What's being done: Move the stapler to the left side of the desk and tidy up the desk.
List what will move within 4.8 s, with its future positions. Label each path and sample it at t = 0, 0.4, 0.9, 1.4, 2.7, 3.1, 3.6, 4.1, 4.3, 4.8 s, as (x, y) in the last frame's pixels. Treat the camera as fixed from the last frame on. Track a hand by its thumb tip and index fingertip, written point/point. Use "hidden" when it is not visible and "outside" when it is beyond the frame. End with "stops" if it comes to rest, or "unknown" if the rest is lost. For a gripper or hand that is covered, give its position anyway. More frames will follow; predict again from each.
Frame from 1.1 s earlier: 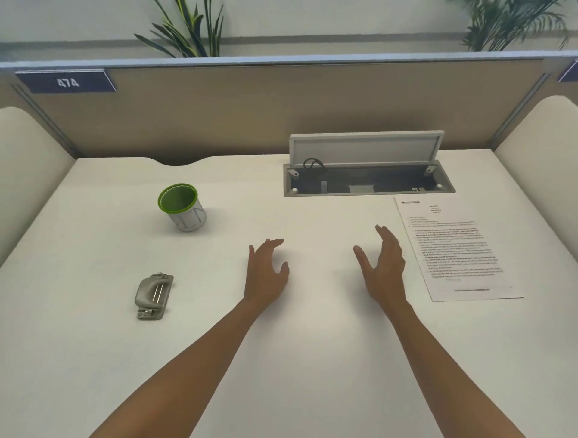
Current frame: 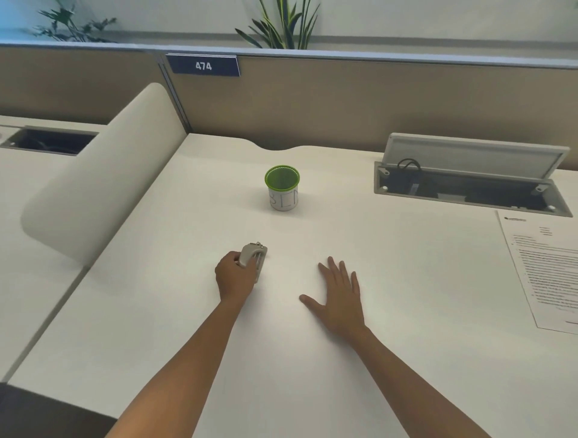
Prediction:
gray metal stapler / hole punch: (254, 260) (249, 260) (229, 255) stops
tiny paper scrap: hidden hidden (249, 275) (249, 275) hidden hidden (232, 247) (264, 208) (277, 176) hidden
left hand: (254, 258)/(248, 263) (249, 257)/(243, 259) (226, 254)/(223, 256) (228, 256)/(214, 247) (247, 279)/(249, 279) (236, 270)/(241, 268) (232, 248)/(229, 246) (264, 206)/(263, 204) (275, 178)/(275, 175) (270, 182)/(268, 174)
right hand: (303, 293)/(321, 262) (302, 294)/(321, 262) (303, 294)/(322, 262) (302, 294)/(321, 263) (302, 295)/(320, 263) (285, 269)/(287, 259) (262, 247)/(264, 249) (278, 249)/(277, 252) (285, 255)/(286, 257) (289, 254)/(290, 256)

